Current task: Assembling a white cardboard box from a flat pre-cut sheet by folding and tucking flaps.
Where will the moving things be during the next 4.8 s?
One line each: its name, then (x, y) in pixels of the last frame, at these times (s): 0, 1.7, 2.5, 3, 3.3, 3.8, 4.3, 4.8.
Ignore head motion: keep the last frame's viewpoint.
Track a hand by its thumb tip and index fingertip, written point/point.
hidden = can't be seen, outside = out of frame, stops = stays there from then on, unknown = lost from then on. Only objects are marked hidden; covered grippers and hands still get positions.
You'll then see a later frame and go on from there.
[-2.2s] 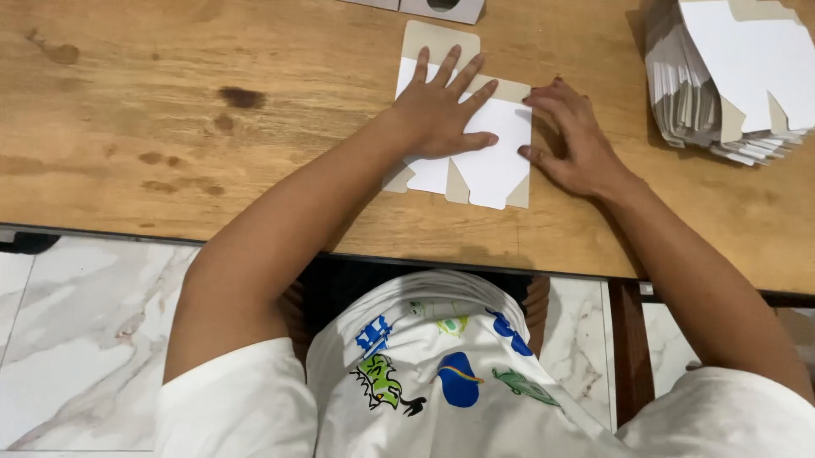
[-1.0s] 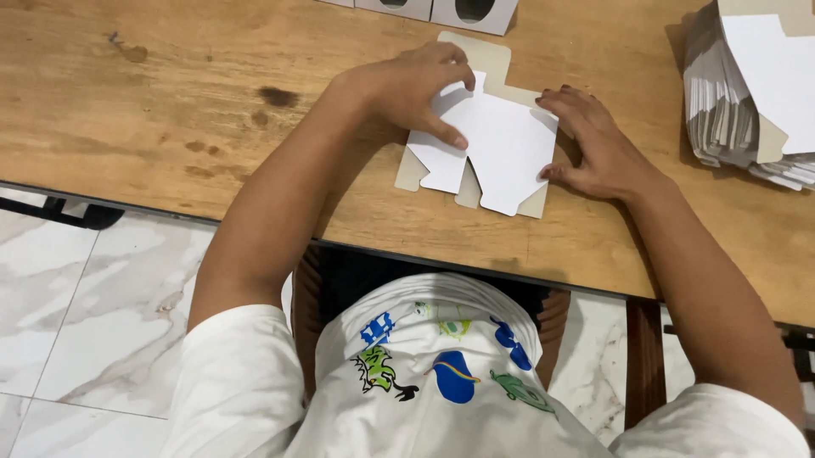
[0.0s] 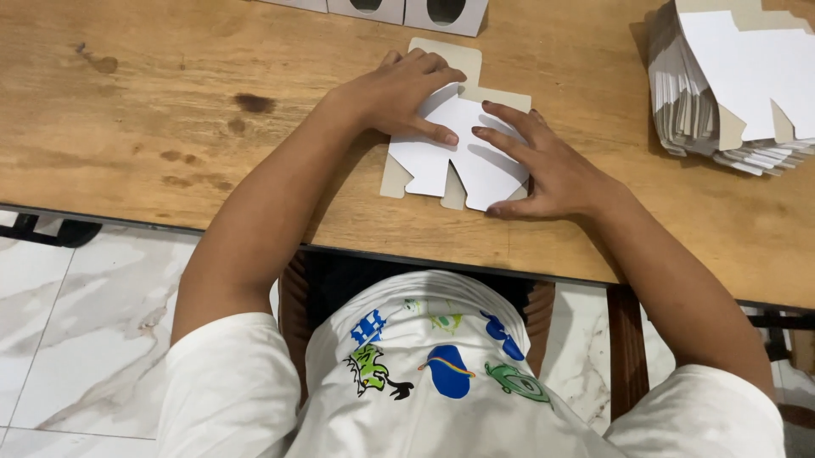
white cardboard box with oval window: (458, 137) outside outside outside outside outside (496, 114) (493, 121)
left hand: (455, 145)/(464, 82) outside (538, 24)/outside outside outside outside (460, 201)/(398, 134) (460, 214)/(419, 158)
right hand: (491, 215)/(475, 131) (699, 34)/outside outside outside unknown

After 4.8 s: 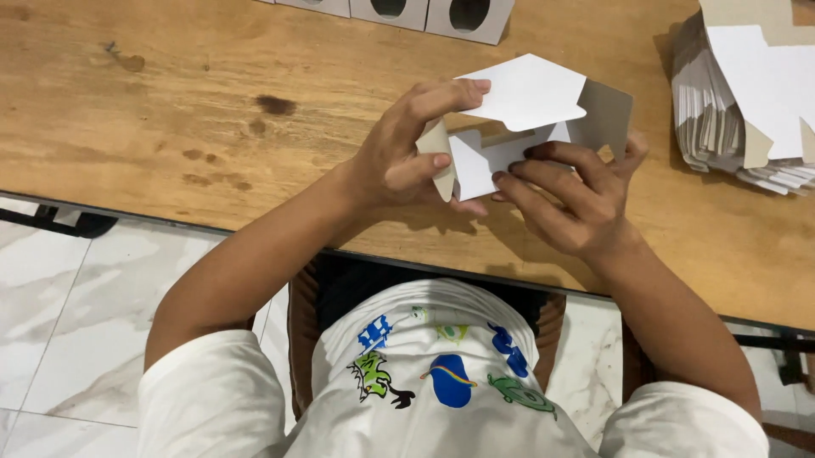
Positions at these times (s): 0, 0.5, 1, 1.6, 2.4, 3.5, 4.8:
white cardboard box with oval window: (522, 127) (509, 127) (516, 127) (512, 121) (518, 120) (481, 96) (458, 103)
left hand: (484, 219)/(450, 162) (499, 210)/(458, 161) (491, 211)/(452, 168) (482, 200)/(434, 148) (479, 208)/(469, 181) (487, 196)/(437, 142) (473, 185)/(458, 161)
right hand: (503, 180)/(499, 180) (506, 164)/(493, 181) (513, 175)/(496, 186) (559, 153)/(535, 169) (602, 192)/(662, 133) (523, 159)/(541, 132) (485, 177)/(486, 138)

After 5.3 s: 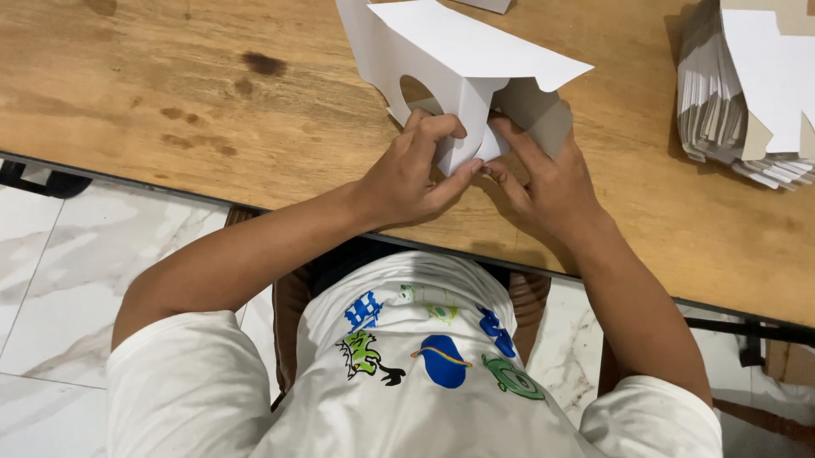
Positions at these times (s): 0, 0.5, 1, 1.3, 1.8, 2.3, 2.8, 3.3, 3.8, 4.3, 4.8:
white cardboard box with oval window: (465, 76) (462, 78) (466, 76) (463, 90) (461, 95) (471, 109) (463, 99) (469, 105) (466, 106) (471, 98) (501, 107)
left hand: (470, 164)/(461, 140) (472, 162)/(463, 133) (468, 159)/(455, 132) (466, 162)/(466, 152) (467, 159)/(474, 157) (477, 194)/(481, 183) (483, 213)/(489, 187) (487, 218)/(505, 212) (484, 210)/(498, 205) (474, 177)/(507, 151) (463, 159)/(485, 125)
right hand: (484, 158)/(488, 117) (494, 156)/(488, 123) (504, 162)/(521, 142) (617, 177)/(616, 149) (515, 161)/(521, 151) (504, 193)/(534, 116) (498, 175)/(527, 118) (505, 145)/(536, 139) (501, 162)/(532, 140) (515, 167)/(555, 139) (526, 197)/(572, 122)

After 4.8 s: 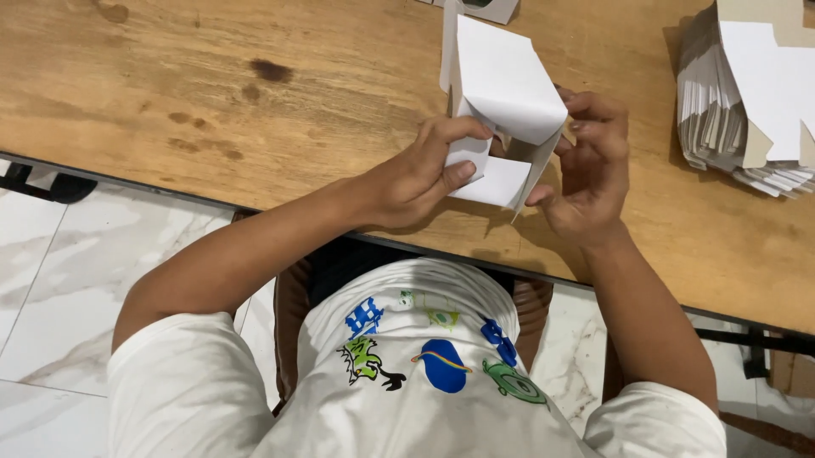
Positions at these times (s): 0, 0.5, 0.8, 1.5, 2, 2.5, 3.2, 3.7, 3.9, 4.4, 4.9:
white cardboard box with oval window: (503, 112) (486, 90) (484, 95) (484, 90) (481, 90) (507, 90) (492, 135) (495, 132) (493, 133) (491, 127) (486, 123)
left hand: (465, 164)/(487, 130) (471, 142)/(469, 110) (469, 143)/(454, 84) (474, 157)/(463, 103) (476, 159)/(455, 104) (471, 155)/(445, 78) (486, 184)/(493, 125) (483, 181)/(492, 146) (485, 178)/(486, 156) (482, 171)/(480, 158) (486, 161)/(478, 152)
right hand: (527, 201)/(573, 127) (522, 166)/(550, 148) (509, 164)/(537, 149) (522, 153)/(555, 158) (502, 154)/(518, 154) (547, 170)/(586, 72) (498, 194)/(495, 144) (495, 180)/(489, 142) (490, 173)/(486, 151) (505, 163)/(494, 161) (515, 158)/(510, 154)

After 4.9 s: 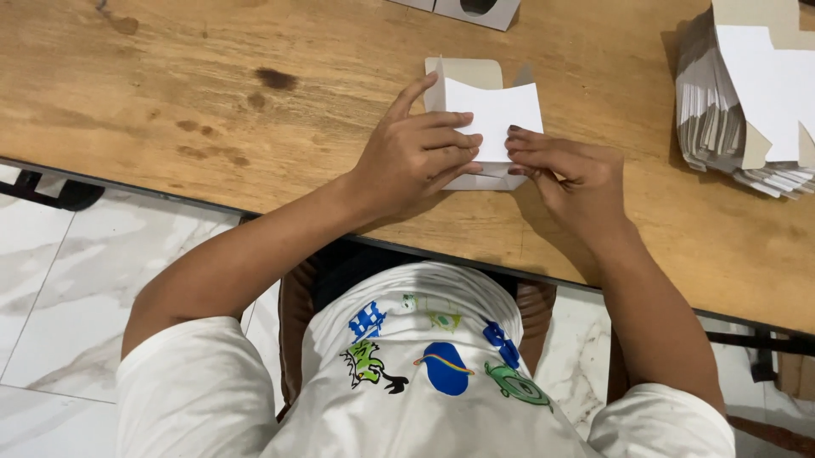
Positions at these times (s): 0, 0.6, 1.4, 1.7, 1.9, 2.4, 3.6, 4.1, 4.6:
white cardboard box with oval window: (486, 127) (477, 124) (518, 129) (518, 132) (520, 138) (530, 122) (488, 103) (503, 106) (510, 107)
left hand: (486, 165)/(478, 156) (470, 145)/(460, 141) (485, 214)/(487, 175) (487, 201)/(488, 182) (478, 202)/(484, 178) (467, 154)/(429, 88) (492, 196)/(491, 162) (484, 177)/(471, 134) (475, 160)/(460, 106)
right hand: (515, 162)/(510, 157) (530, 148)/(535, 138) (542, 162)/(578, 125) (554, 160)/(540, 170) (540, 200)/(569, 183) (518, 202)/(601, 165) (518, 159)/(566, 154) (525, 164)/(565, 149) (525, 175)/(557, 147)

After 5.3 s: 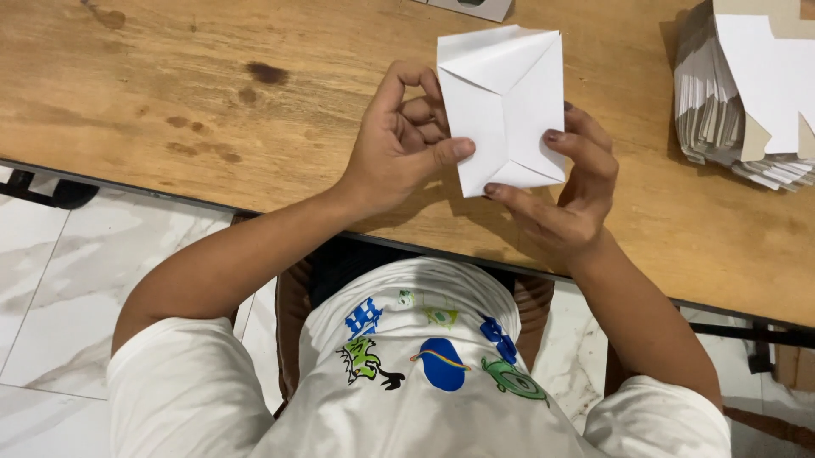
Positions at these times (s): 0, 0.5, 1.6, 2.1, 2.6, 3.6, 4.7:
white cardboard box with oval window: (502, 112) (502, 117) (506, 117) (478, 99) (505, 88) (491, 127) (481, 152)
left hand: (469, 147)/(436, 95) (477, 159)/(442, 129) (473, 148)/(443, 131) (477, 202)/(484, 201) (470, 172)/(463, 177) (452, 122)/(462, 78) (441, 154)/(441, 140)
right hand: (486, 187)/(499, 186) (515, 169)/(509, 188) (508, 189)/(506, 195) (531, 189)/(539, 158) (553, 183)/(594, 83) (538, 161)/(552, 164) (522, 182)/(521, 160)

